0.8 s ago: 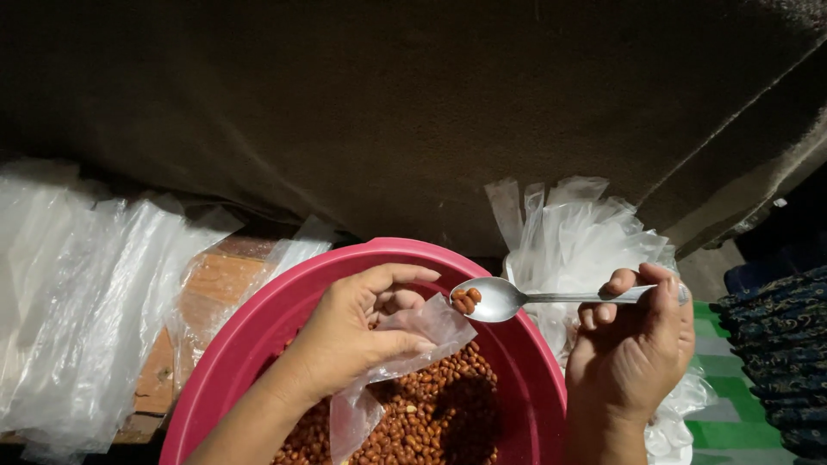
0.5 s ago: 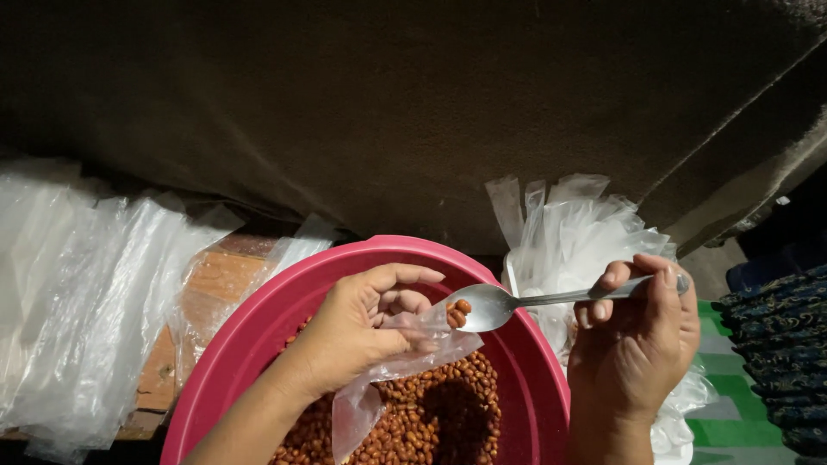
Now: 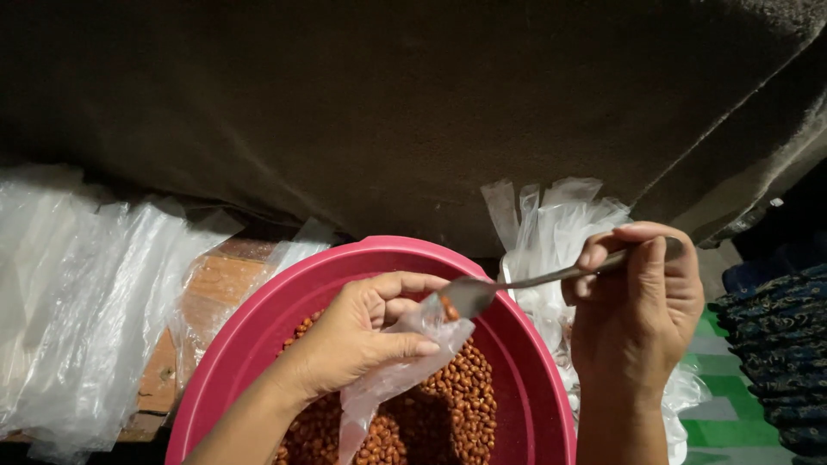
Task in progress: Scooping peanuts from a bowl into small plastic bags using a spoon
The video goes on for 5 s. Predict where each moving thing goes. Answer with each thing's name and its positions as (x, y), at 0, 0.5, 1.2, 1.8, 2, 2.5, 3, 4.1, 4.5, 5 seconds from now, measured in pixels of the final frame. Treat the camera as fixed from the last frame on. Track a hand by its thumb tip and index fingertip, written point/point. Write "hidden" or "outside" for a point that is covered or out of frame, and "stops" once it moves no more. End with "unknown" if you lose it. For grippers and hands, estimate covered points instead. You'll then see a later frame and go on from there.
metal spoon: (545, 278) (524, 292) (501, 294) (491, 297) (483, 298) (466, 308) (460, 303) (576, 261) (586, 265) (532, 333)
small clear plastic bag: (394, 368) (386, 384) (384, 387) (388, 381) (396, 384) (394, 395) (387, 392) (432, 351) (423, 341) (387, 316)
left hand: (437, 353)/(449, 289) (436, 359)/(448, 296) (430, 360)/(437, 341) (432, 359)/(417, 337) (416, 365)/(425, 327) (426, 361)/(420, 353) (405, 335)/(419, 235) (447, 389)/(461, 340) (458, 353)/(459, 341) (389, 332)/(436, 304)
right hand: (654, 240)/(627, 239) (619, 239)/(581, 243) (560, 228)/(523, 226) (543, 248)/(504, 247) (556, 247)/(515, 257) (522, 266)/(486, 281) (454, 308)/(424, 312) (544, 273)/(513, 275) (563, 271)/(525, 275) (559, 310)/(540, 308)

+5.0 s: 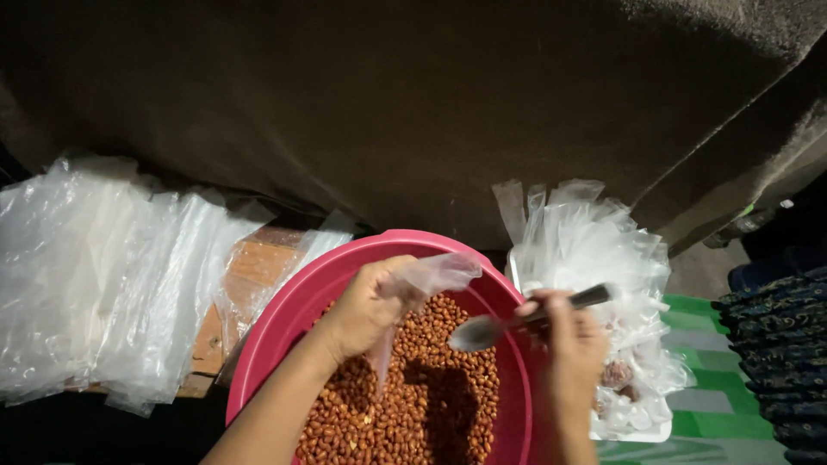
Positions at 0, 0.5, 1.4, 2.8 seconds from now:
metal spoon: (530, 316) (471, 383) (445, 362) (560, 310)
small clear plastic bag: (403, 297) (391, 306) (399, 307) (400, 367)
left hand: (404, 311)/(446, 288) (397, 284)/(415, 305) (417, 304)/(432, 297) (398, 326)/(420, 386)
right hand: (555, 297)/(538, 295) (499, 347)/(489, 341) (473, 335)/(467, 334) (631, 292)/(607, 286)

